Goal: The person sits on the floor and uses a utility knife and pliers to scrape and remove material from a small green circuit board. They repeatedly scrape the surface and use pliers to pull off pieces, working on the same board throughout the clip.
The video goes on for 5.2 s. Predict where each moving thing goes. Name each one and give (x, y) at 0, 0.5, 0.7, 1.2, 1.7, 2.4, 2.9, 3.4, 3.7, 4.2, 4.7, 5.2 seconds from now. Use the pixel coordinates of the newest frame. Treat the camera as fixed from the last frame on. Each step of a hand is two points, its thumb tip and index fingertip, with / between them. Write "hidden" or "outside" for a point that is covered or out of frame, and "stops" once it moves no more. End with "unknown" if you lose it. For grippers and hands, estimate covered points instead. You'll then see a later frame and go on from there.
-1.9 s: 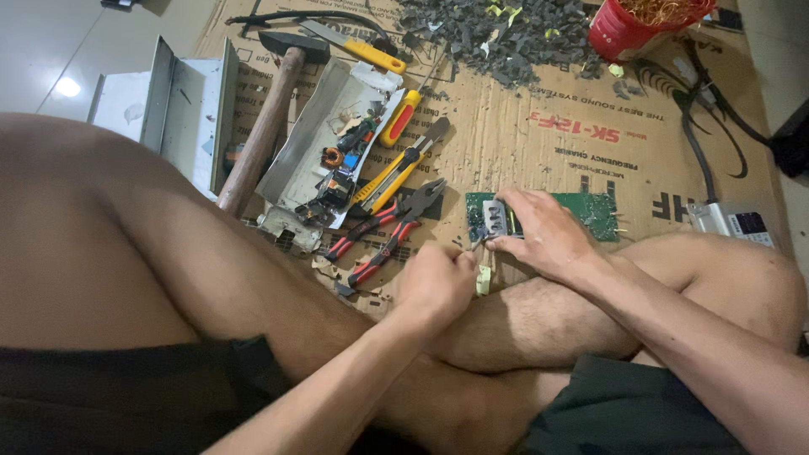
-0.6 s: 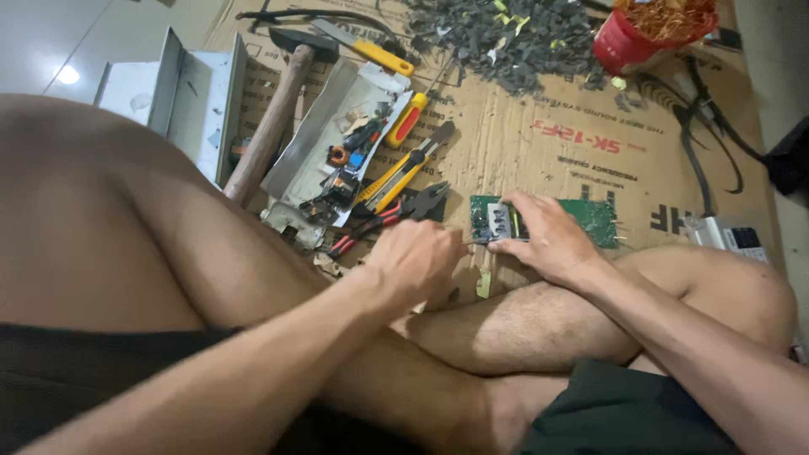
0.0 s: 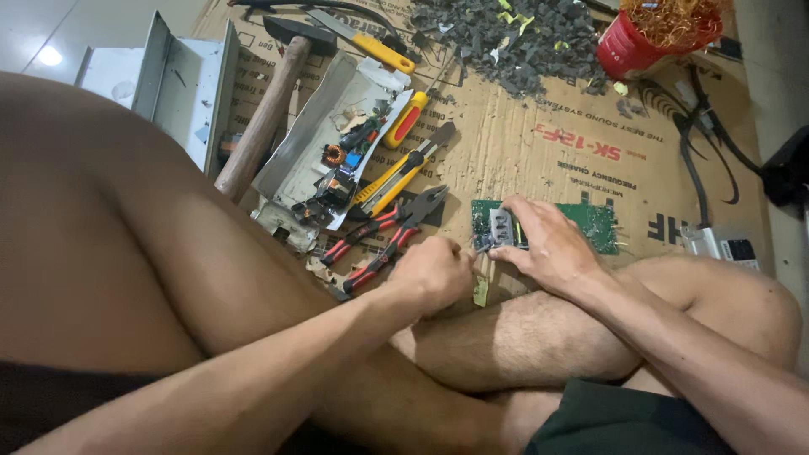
green circuit board: (544, 227) (545, 226) (545, 227) (552, 236) (559, 227) (570, 227) (567, 225) (565, 232) (565, 227) (564, 227) (567, 240) (569, 247)
small screwdriver with amber handle: (471, 259) (486, 263) (489, 266) (495, 269) (502, 272) stops
pliers with red and black handles: (394, 234) (394, 234) (394, 234) (394, 234) (406, 218) (439, 212) (444, 207) (446, 216) (447, 224) (487, 244) (469, 267) (425, 273)
left hand: (477, 262)/(472, 273) (485, 258)/(497, 273) (500, 271)/(496, 272) (510, 252)/(519, 251) (390, 240)/(379, 216) (402, 230)/(402, 205) (407, 242)/(415, 198) (399, 235)/(410, 210) (419, 244)/(416, 222) (493, 245)/(488, 260) (462, 296)/(458, 302) (444, 282)/(436, 255)
right hand: (499, 255)/(503, 207) (500, 251)/(505, 204) (503, 252)/(508, 206) (515, 226)/(523, 211) (499, 221)/(527, 190) (511, 226)/(539, 188) (513, 225)/(532, 188) (508, 233)/(526, 196) (509, 226)/(533, 188) (517, 223)/(540, 192) (503, 224)/(501, 218) (457, 210)/(467, 209)

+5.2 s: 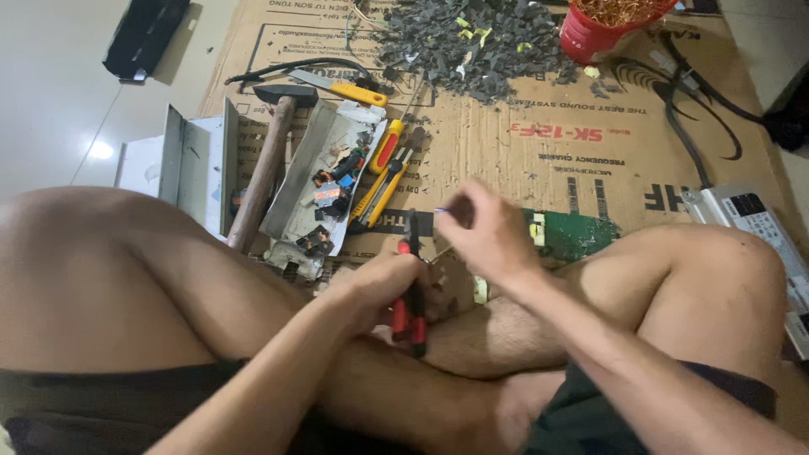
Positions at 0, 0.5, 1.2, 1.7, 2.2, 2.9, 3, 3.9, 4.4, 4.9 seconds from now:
small screwdriver with amber handle: (432, 260) (432, 260) (424, 249) (427, 250) (433, 228) hidden hidden (453, 206) (444, 212) (435, 219)
pliers with red and black handles: (410, 281) (403, 277) (380, 213) stops
left hand: (433, 287)/(427, 264) (443, 273)/(436, 266) (402, 277)/(405, 250) (424, 258)/(423, 255) (431, 228)/(433, 222) (449, 213)/(452, 214) (450, 210)/(451, 212) (449, 215)/(455, 215) (479, 200)/(469, 218) (518, 226)/(504, 233)
right hand: (433, 220)/(444, 218) (454, 231)/(459, 207) (494, 248)/(517, 209) (499, 257)/(515, 210) (499, 232)/(498, 207) (486, 221)/(494, 221) (491, 218)/(500, 222) (494, 232)/(497, 223) (489, 242)/(491, 220) (504, 241)/(511, 242)

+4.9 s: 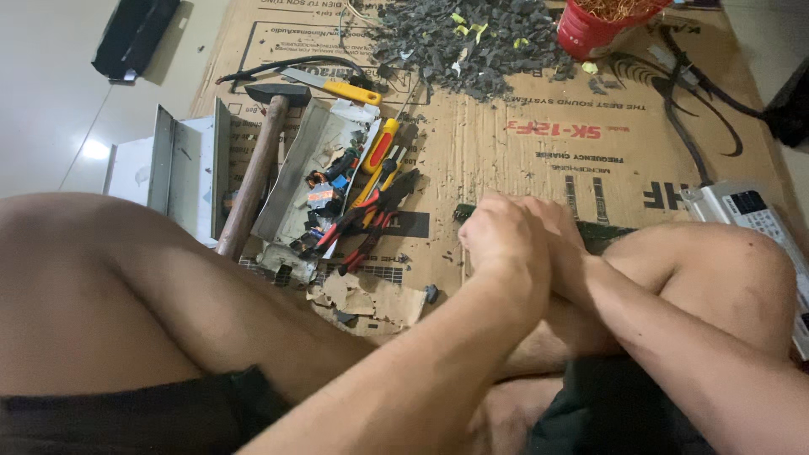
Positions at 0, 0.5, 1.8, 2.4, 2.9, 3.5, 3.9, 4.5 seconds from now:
left hand: (513, 225)/(500, 232) (419, 229)/(424, 232) (516, 221)/(496, 229) (431, 229)/(438, 228) (466, 276)/(459, 275) (453, 218)/(449, 219) (495, 243)/(492, 258) (413, 238)/(413, 245)
right hand: (500, 240)/(507, 240) (486, 248)/(498, 216) (487, 235)/(498, 235) (485, 248)/(491, 213) (489, 244)/(496, 217) (499, 238)/(504, 216) (497, 228)/(490, 217) (491, 248)/(488, 209)

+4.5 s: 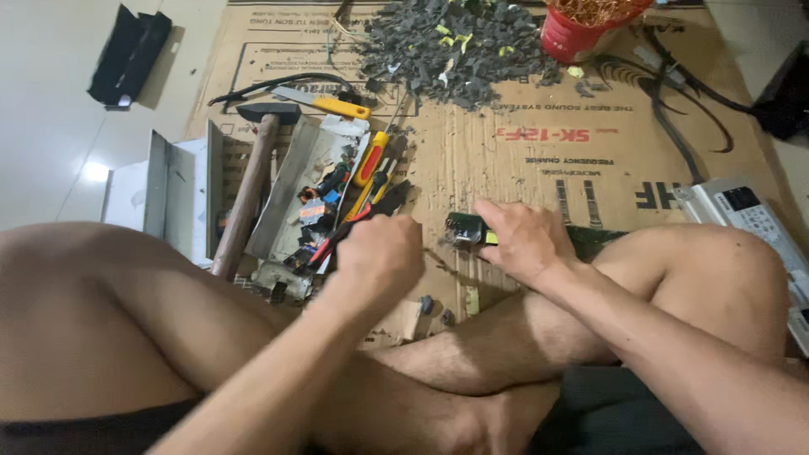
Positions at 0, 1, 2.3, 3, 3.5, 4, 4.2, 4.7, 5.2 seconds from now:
green circuit board: (531, 236) (535, 227) (511, 231) (521, 233) (513, 234) (514, 235) (514, 235) (510, 235) (506, 234)
small screwdriver with amber handle: (423, 240) (442, 236) hidden hidden hidden hidden hidden hidden hidden
left hand: (405, 249)/(405, 256) (437, 243)/(445, 242) (433, 239)/(436, 238) (449, 224)/(438, 229) (430, 225)/(427, 236) (439, 228)/(430, 232) (445, 232)/(443, 238) (473, 214)/(464, 224) (451, 242)/(437, 247)
right hand: (485, 255)/(480, 216) (478, 242)/(484, 218) (483, 248)/(492, 207) (472, 259)/(495, 221) (470, 264)/(495, 221) (476, 257)/(498, 225) (472, 257)/(496, 224) (479, 250)/(501, 214) (492, 231)/(485, 218)

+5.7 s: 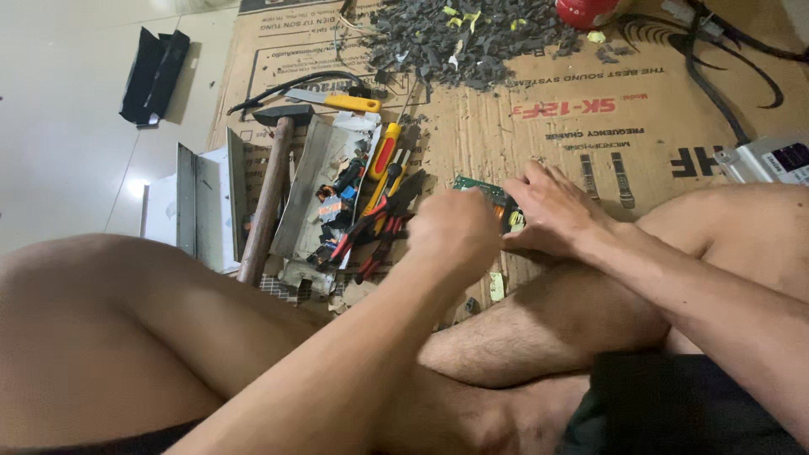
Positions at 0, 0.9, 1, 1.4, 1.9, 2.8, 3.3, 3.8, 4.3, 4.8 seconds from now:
green circuit board: (526, 216) (524, 214) (526, 215) (527, 211) (526, 213) (525, 213) (526, 212) (536, 196) (536, 212) (540, 217)
small screwdriver with amber handle: hidden hidden hidden hidden hidden (473, 242) (473, 239) (463, 235) (449, 212) (450, 217)
left hand: (481, 227)/(475, 237) (461, 258)/(468, 260) (463, 227)/(468, 232) (496, 225)/(489, 231) (460, 262)/(471, 263) (471, 264)/(476, 244) (471, 259)/(477, 241) (470, 250)/(480, 247) (442, 223)/(444, 218) (446, 223)/(445, 223)
right hand: (497, 221)/(509, 201) (496, 243)/(514, 202) (504, 240)/(513, 198) (495, 202)/(496, 205) (502, 243)/(514, 204) (508, 237)/(516, 199) (506, 239)/(516, 196) (522, 222)/(509, 180) (502, 248)/(513, 208) (491, 223)/(519, 218)

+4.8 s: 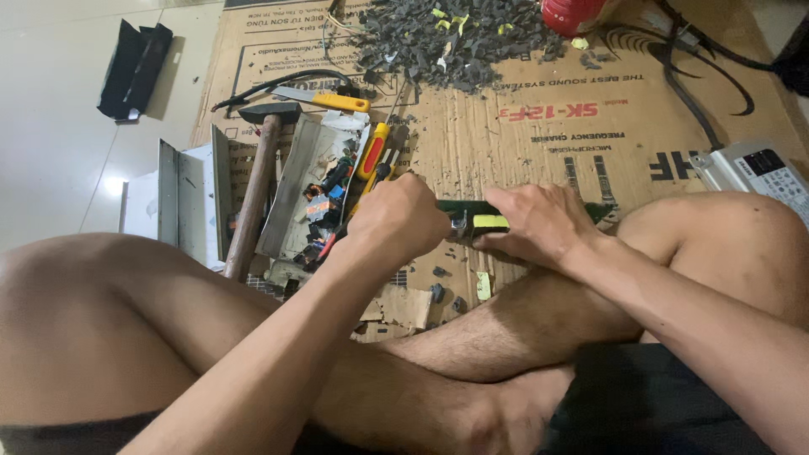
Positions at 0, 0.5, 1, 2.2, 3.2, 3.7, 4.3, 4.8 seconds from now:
green circuit board: (526, 217) (528, 212) (522, 216) (526, 216) (514, 230) (521, 227) (512, 217) (510, 222)
small screwdriver with amber handle: (439, 217) (440, 222) (440, 226) hidden hidden hidden hidden (431, 237)
left hand: (434, 222)/(433, 222) (437, 196)/(438, 206) (432, 236)/(438, 240) (482, 151)/(458, 156) (432, 232)/(426, 232) (426, 230)/(427, 235) (420, 248)/(423, 252) (426, 253)/(436, 253)
right hand: (478, 224)/(505, 218) (480, 241)/(492, 211) (482, 235)/(491, 214) (477, 233)/(489, 212) (467, 236)/(473, 213) (478, 214)/(469, 199) (474, 239)/(472, 218) (474, 245)/(468, 206)

